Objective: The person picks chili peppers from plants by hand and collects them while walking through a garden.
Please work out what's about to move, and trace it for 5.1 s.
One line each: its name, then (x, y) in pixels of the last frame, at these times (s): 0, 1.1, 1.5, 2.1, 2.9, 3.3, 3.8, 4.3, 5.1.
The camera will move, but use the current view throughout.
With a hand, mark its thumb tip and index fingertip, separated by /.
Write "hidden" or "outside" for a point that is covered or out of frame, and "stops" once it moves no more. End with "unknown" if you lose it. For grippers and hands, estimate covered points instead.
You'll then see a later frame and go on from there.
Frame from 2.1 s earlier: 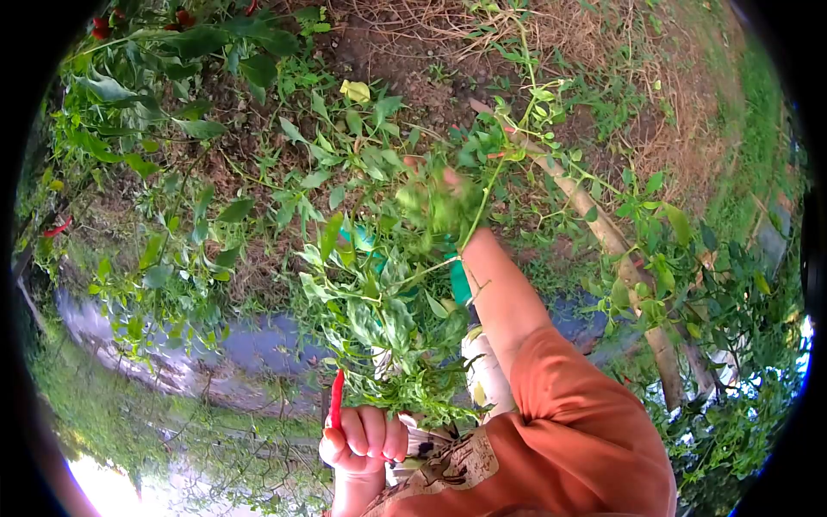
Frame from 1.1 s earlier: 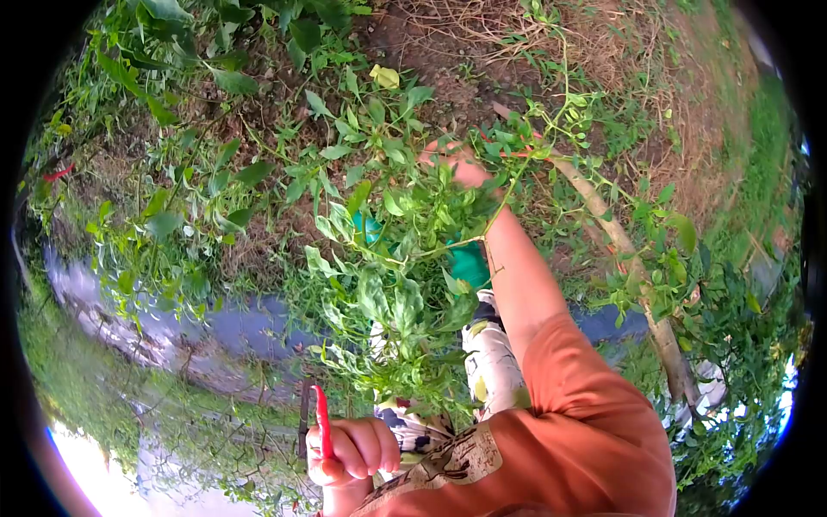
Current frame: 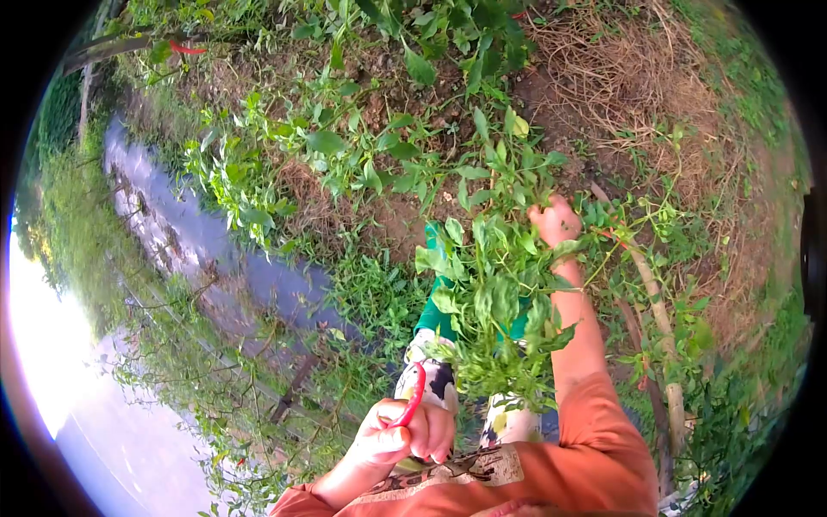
bunch of red chili peppers: (412, 401) (440, 491) outside (133, 142) (330, 49) (413, 63) (440, 62) (455, 80) (443, 66)
left hand: (399, 435)/(419, 455) outside outside (120, 119)/(168, 94) (357, 28)/(385, 53) (438, 70)/(449, 86) (459, 42)/(449, 70) (465, 47)/(472, 51) (458, 32)/(465, 37)
right hand: (536, 209)/(549, 208) (545, 315)/(540, 311) outside (97, 164)/(113, 65) (391, 21)/outside (583, 32)/(586, 47) (500, 20)/(499, 23) (503, 52)/(502, 49) (494, 38)/(491, 34)

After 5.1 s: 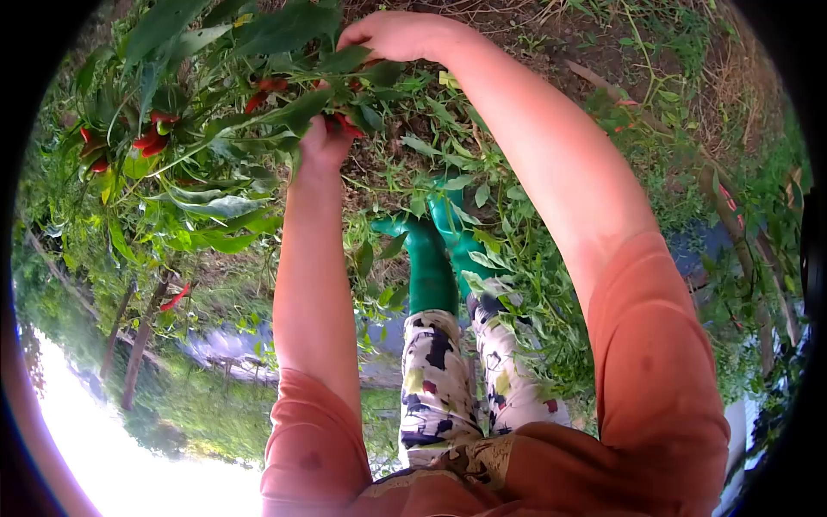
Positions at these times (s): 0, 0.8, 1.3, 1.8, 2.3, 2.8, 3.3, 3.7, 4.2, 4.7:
bunch of red chili peppers: (344, 125) (349, 126) (350, 124) (311, 155) (315, 141) (316, 136) (292, 150) (336, 163) (277, 348) (285, 405)
red chili pepper with green stem: (271, 85) (271, 85) (271, 85) (271, 85) (283, 73) (302, 63) (346, 66) (395, 73) (360, 451) hidden
left hand: (316, 86)/(328, 79) (333, 84)/(338, 82) (324, 81)/(332, 88) (255, 123)/(277, 101) (260, 91)/(290, 66) (260, 93)/(283, 72) (243, 115)/(259, 96) (297, 133)/(317, 127) (234, 382)/(331, 295) (213, 359)/(256, 384)
right hand: (348, 62)/(341, 57) (370, 80)/(367, 84) (411, 49)/(404, 45) (236, 90)/(276, 78) (291, 98)/(303, 66) (298, 71)/(302, 62) (325, 50)/(332, 51) (393, 43)/(370, 44) (345, 438)/(317, 434) (350, 481)/(279, 490)

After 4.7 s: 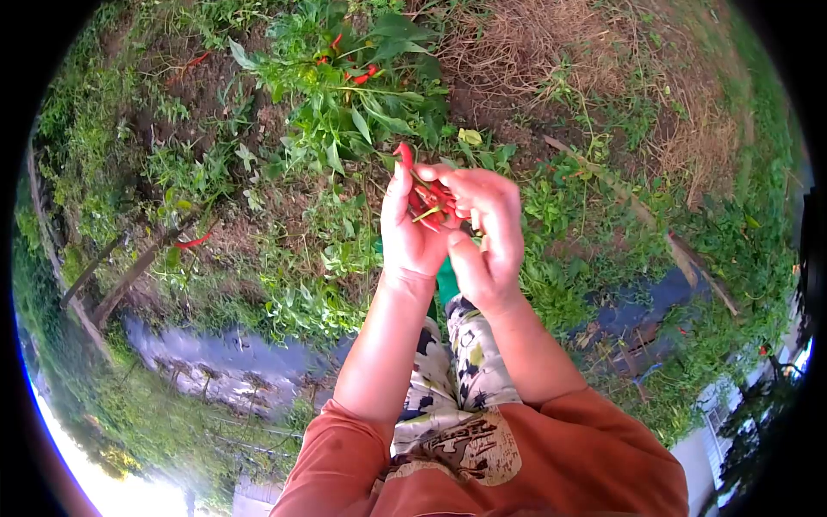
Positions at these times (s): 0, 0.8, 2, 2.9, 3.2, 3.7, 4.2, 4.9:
bunch of red chili peppers: (426, 196) (415, 202) (335, 205) (309, 197) (307, 204) (302, 207) (304, 207) (315, 203)
left hand: (391, 168)/(424, 175) (379, 173)/(422, 167) (292, 184)/(335, 167) (260, 177)/(300, 166) (262, 185)/(297, 174) (263, 187)/(295, 179) (265, 185)/(295, 179) (277, 179)/(308, 177)
right hand: (461, 231)/(456, 185) (440, 208)/(447, 196) (373, 77)/(377, 70) (368, 81)/(368, 82) (368, 75)/(369, 73) (364, 86)/(363, 83) (362, 91)/(364, 88) (368, 98)/(366, 100)

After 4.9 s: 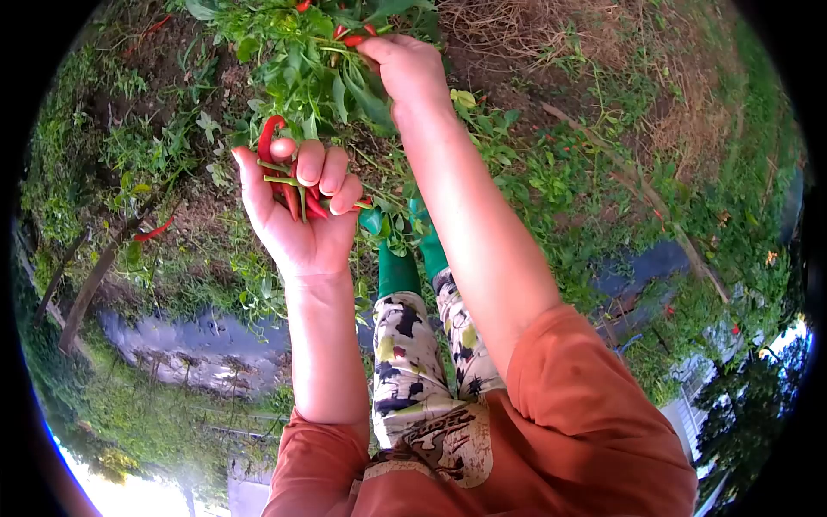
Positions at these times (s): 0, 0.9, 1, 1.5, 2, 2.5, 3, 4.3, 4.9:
bunch of red chili peppers: (295, 187) (245, 224) (238, 230) (341, 215) (361, 211) (332, 208) (335, 191) (331, 167) (304, 202)
short red chili pepper: (370, 30) (354, 94) (355, 87) (427, 137) hidden hidden hidden hidden hidden
left hand: (240, 158)/(284, 152) (203, 203)/(229, 197) (198, 207)/(222, 204) (288, 177)/(342, 183) (310, 167)/(370, 158) (295, 174)/(336, 157) (297, 160)/(334, 144) (281, 140)/(321, 113) (258, 186)/(288, 159)
right hand: (359, 48)/(356, 50) (349, 103)/(345, 100) (347, 98)/(345, 96) (442, 108)/(411, 107) (474, 77)/(465, 49) (370, 13)/(363, 5) (359, 15)/(366, 13) (343, 138)/(330, 119) (353, 29)/(364, 29)

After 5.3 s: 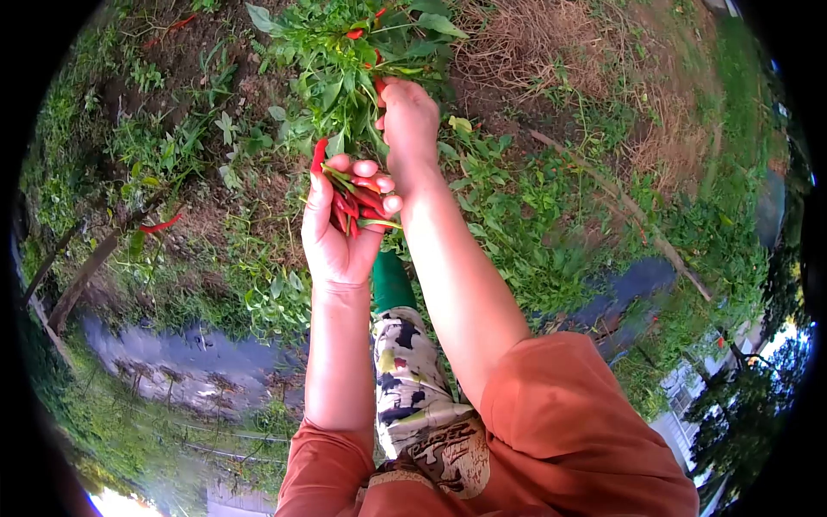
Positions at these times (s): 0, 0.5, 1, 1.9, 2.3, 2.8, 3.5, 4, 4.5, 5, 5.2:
bunch of red chili peppers: (349, 200) (338, 207) (350, 201) (342, 210) (340, 214) (339, 217) (299, 251) (321, 241) (352, 223) (351, 210) (350, 212)
plump red chili pepper: (380, 88) (405, 79) (415, 85) (411, 77) (402, 80) (390, 72) (377, 63) (375, 74) (374, 84) stops
left hand: (311, 178)/(339, 161) (296, 188)/(325, 170) (307, 179)/(337, 163) (298, 192)/(326, 174) (297, 197)/(324, 179) (293, 199)/(322, 182) (254, 235)/(279, 217) (277, 223)/(302, 206) (310, 204)/(336, 190) (308, 192)/(334, 175) (308, 195)/(333, 179)
right hand: (387, 86)/(382, 84) (388, 70)/(398, 72) (396, 77)/(410, 78) (396, 71)/(406, 72) (386, 78)/(398, 74) (380, 102)/(385, 96) (370, 40)/(368, 44) (365, 59)/(368, 63) (366, 65)/(365, 65) (363, 58)/(361, 59) (367, 54)/(365, 56)

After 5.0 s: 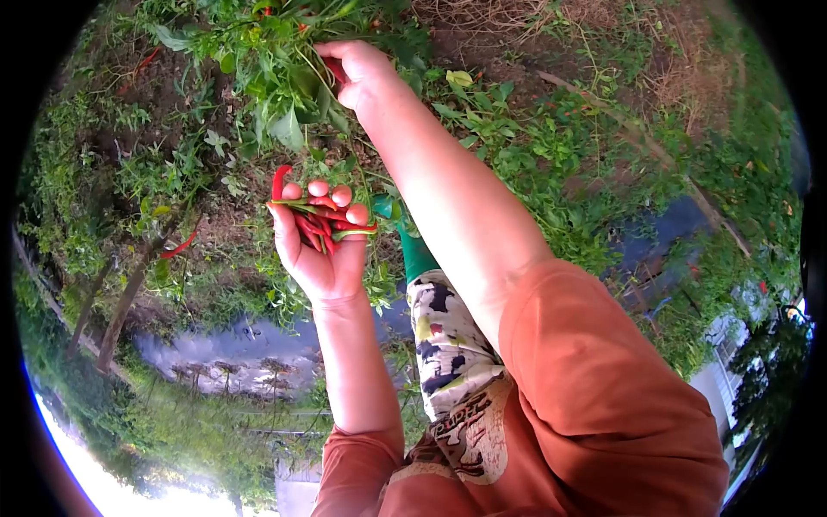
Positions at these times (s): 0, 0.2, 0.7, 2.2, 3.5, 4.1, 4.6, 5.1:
bunch of red chili peppers: (317, 220) (318, 220) (334, 234) (388, 270) (326, 246) (314, 273) (306, 291) (305, 290)
plump red chili pepper: (336, 70) (331, 71) hidden (410, 282) hidden hidden hidden hidden
left hand: (270, 213)/(290, 191) (274, 213)/(293, 192) (282, 224)/(305, 203) (344, 254)/(374, 230) (292, 238)/(304, 215) unknown
right hand: (315, 45)/(315, 45) (313, 41)/(315, 43) (363, 70)/(355, 78) (427, 292)/(411, 236) (309, 42)/(332, 10) (324, 55)/(324, 41) (313, 50)/(330, 28) (355, 27)/(363, 14)

